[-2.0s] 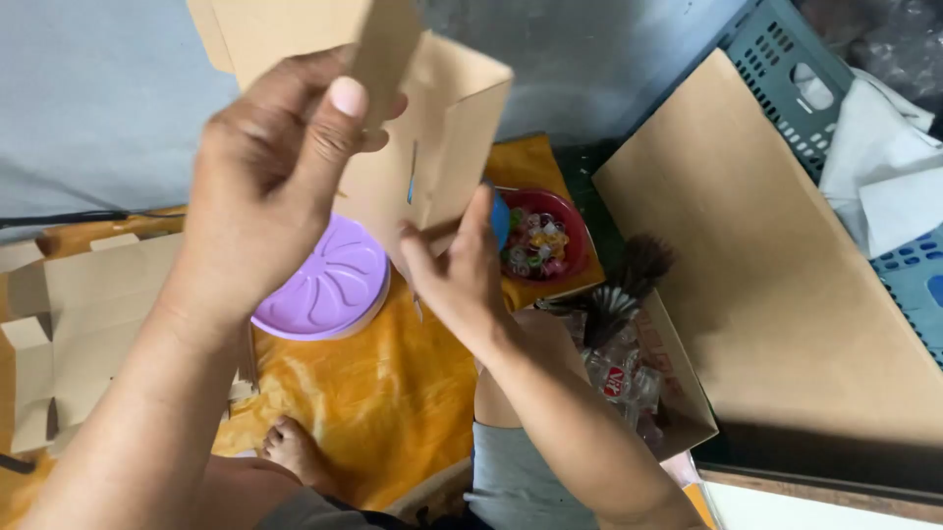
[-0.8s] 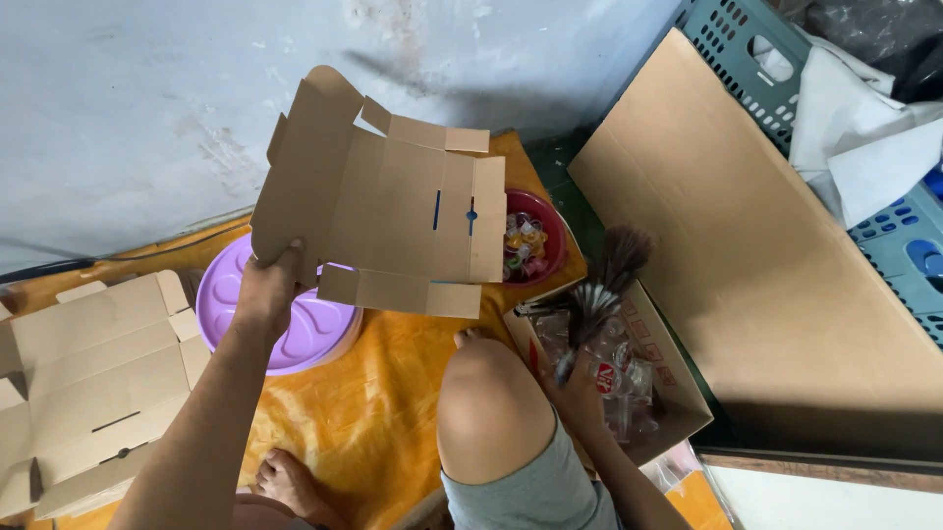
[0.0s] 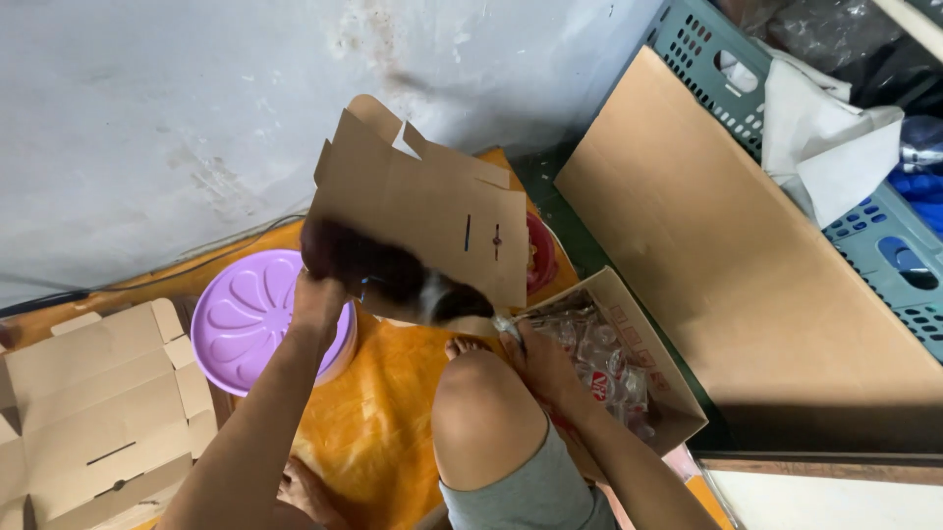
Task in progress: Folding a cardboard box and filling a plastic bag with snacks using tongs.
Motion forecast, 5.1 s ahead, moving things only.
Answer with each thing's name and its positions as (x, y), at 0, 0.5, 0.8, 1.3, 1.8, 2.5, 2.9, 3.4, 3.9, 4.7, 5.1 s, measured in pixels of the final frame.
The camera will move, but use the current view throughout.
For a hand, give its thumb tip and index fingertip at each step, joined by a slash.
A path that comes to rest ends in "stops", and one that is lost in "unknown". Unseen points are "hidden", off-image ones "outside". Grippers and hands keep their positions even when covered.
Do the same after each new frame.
brown cardboard mailer box: (415, 218) (409, 231) (405, 236) (506, 173) (450, 137) (397, 265) (401, 255) (392, 64) (387, 245) (376, 237) (364, 243)
feather duster: (405, 280) (559, 234) (529, 221) (703, 70) (403, 242) (409, 254) (468, 201) (566, 178) (413, 276) (587, 309) (572, 319)
left hand: (342, 274)/(336, 261) (330, 254)/(330, 261) (325, 255)/(320, 261) (461, 330)/(431, 217) (364, 224)/(385, 237) (343, 255)/(342, 253) (367, 239)/(369, 231) (362, 239)/(375, 211) (347, 313)/(372, 316) (311, 281)/(328, 273) (284, 262)/(307, 246)
right hand: (498, 336)/(516, 344) (553, 300)/(542, 325) (505, 292)/(515, 300) (613, 162)/(633, 175) (530, 310)/(546, 291) (495, 304)/(510, 323) (509, 269)/(522, 283) (590, 292)/(577, 313) (525, 313)/(535, 307) (539, 362)/(552, 379) (550, 326)/(551, 310)

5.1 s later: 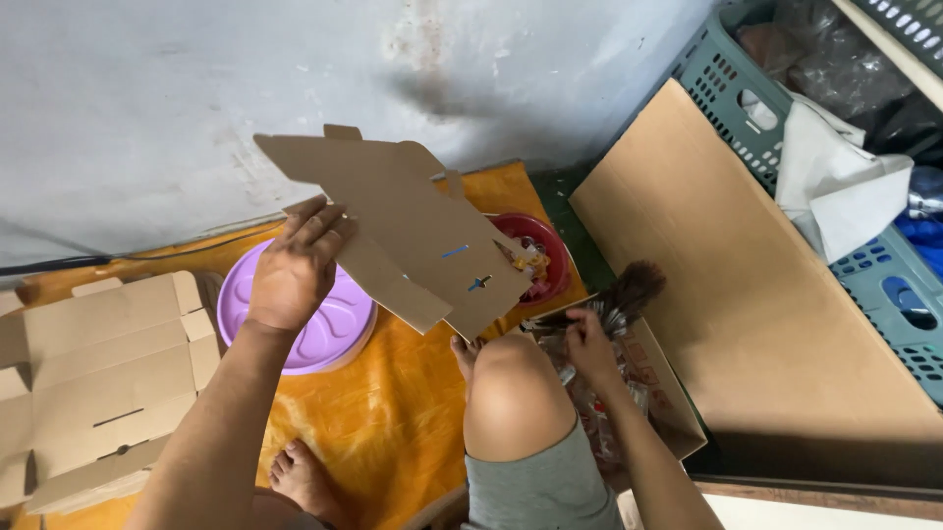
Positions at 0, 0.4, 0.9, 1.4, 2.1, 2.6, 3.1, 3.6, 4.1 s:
brown cardboard mailer box: (405, 228) (324, 238) (278, 227) (351, 232) (243, 231) (240, 307) (237, 336) (252, 331) (268, 350)
left hand: (329, 239)/(352, 226) (177, 238)/(186, 185) (136, 270)/(155, 257) (336, 328)/(340, 277) outside outside (12, 311)/(57, 266) (4, 301)/(44, 269) (3, 285)/(38, 262)
right hand: (566, 329)/(567, 314) (533, 256)/(519, 234) (464, 377)/(460, 341) (342, 268)/(355, 314) (400, 172)/(386, 125) (361, 127)/(384, 126) (349, 173)/(333, 180) (356, 177)/(346, 179) (333, 170)/(369, 151)

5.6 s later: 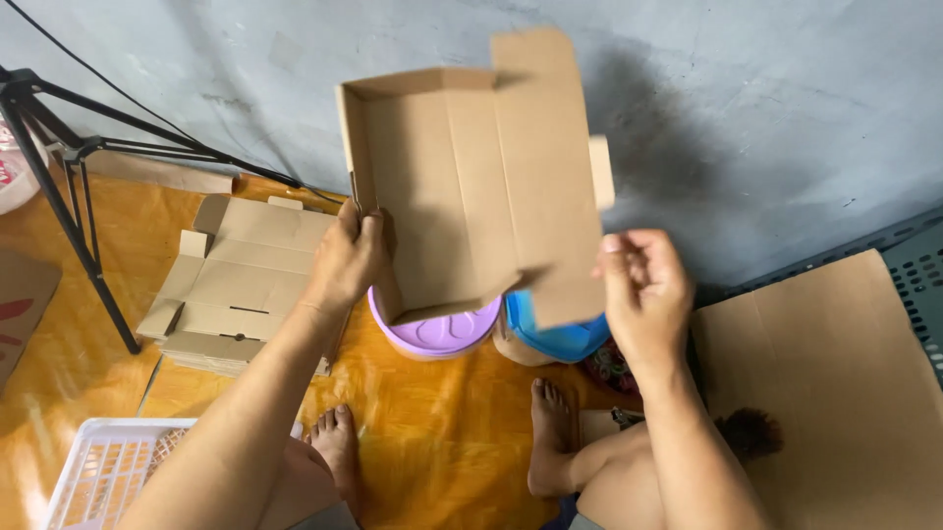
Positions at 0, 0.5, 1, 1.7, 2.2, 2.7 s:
brown cardboard mailer box: (471, 191) (510, 155) (483, 207) (480, 213) (462, 225) (472, 220)
left hand: (377, 213)/(373, 216) (312, 169)/(379, 152) (357, 181)/(379, 188) (352, 186)/(360, 170) (282, 169)/(354, 178) (349, 188)/(355, 156)
right hand: (614, 245)/(616, 238) (598, 232)/(609, 202) (605, 202)/(591, 203) (611, 213)/(617, 197) (614, 212)/(603, 203) (595, 206)/(590, 192)

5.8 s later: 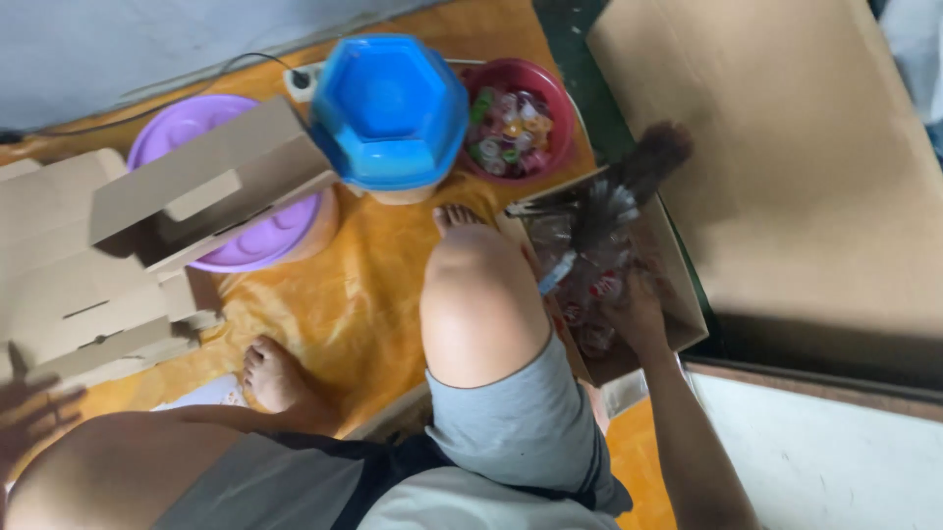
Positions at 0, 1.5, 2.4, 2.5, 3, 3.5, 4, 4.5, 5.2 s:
sealed clear water cup: hidden (282, 172) (300, 181) stops
left hand: (22, 295)/(31, 281) (122, 196)/(154, 180) (139, 220)/(127, 172) (139, 230)/(125, 179) (268, 343)/(253, 341) (94, 246)/(73, 202) (104, 234)/(88, 200) (99, 228)/(84, 200) (100, 225)/(89, 201)
right hand: (604, 302)/(620, 278) (257, 199)/(228, 147) (481, 90)/(475, 83) (525, 98)/(520, 91) (500, 143)/(492, 111) (508, 137)/(495, 118) (508, 139)/(494, 120) (506, 139)/(501, 132) (517, 119)/(514, 119)

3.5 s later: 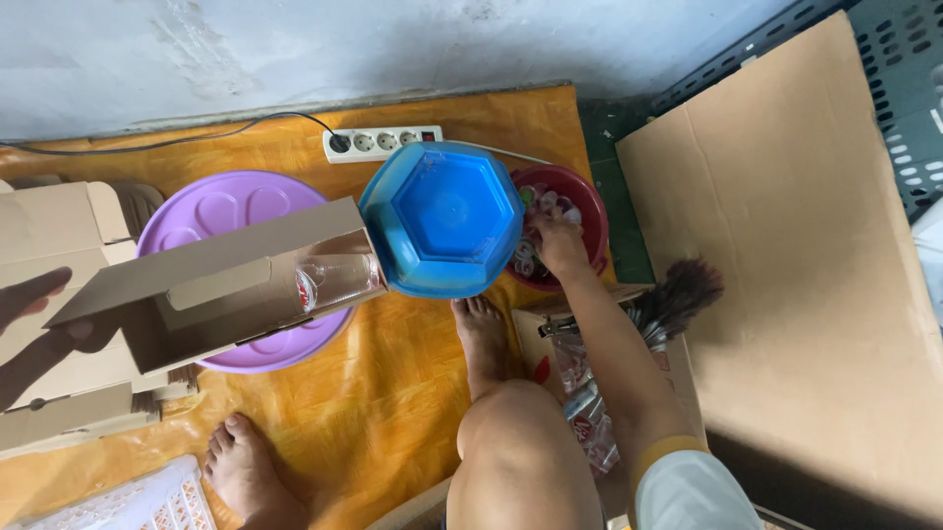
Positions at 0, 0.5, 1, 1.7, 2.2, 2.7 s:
handful of small jelly cups: hidden hidden hidden (558, 223) (480, 313) (318, 259)
left hand: (79, 333)/(62, 272) (98, 325)/(82, 274) (98, 328)/(80, 280) (98, 321)/(85, 278) (103, 329)/(122, 278) (113, 312)/(130, 274)
right hand: (542, 237)/(532, 215) (543, 239)/(531, 217) (540, 238)/(536, 230) (556, 223)/(552, 221) (489, 301)/(483, 291) (355, 259)/(352, 260)

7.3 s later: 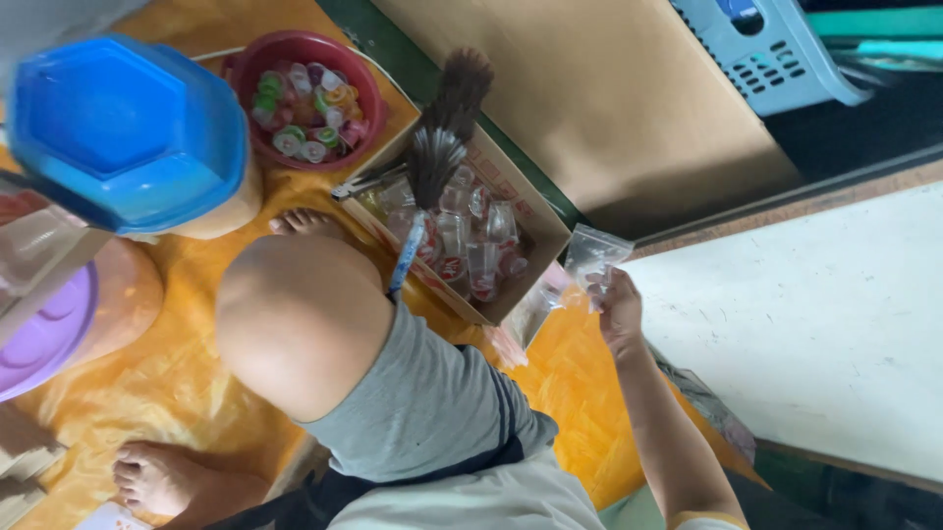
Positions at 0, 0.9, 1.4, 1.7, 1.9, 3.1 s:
brown cardboard mailer box: (37, 265) (37, 265) (37, 265) outside outside outside
small clear plastic bag: (589, 262) outside (37, 270) (73, 270) (71, 283) outside
right hand: (613, 272)/(608, 273) outside outside/(72, 233) (43, 260)/(94, 247) (36, 271)/(77, 256) outside

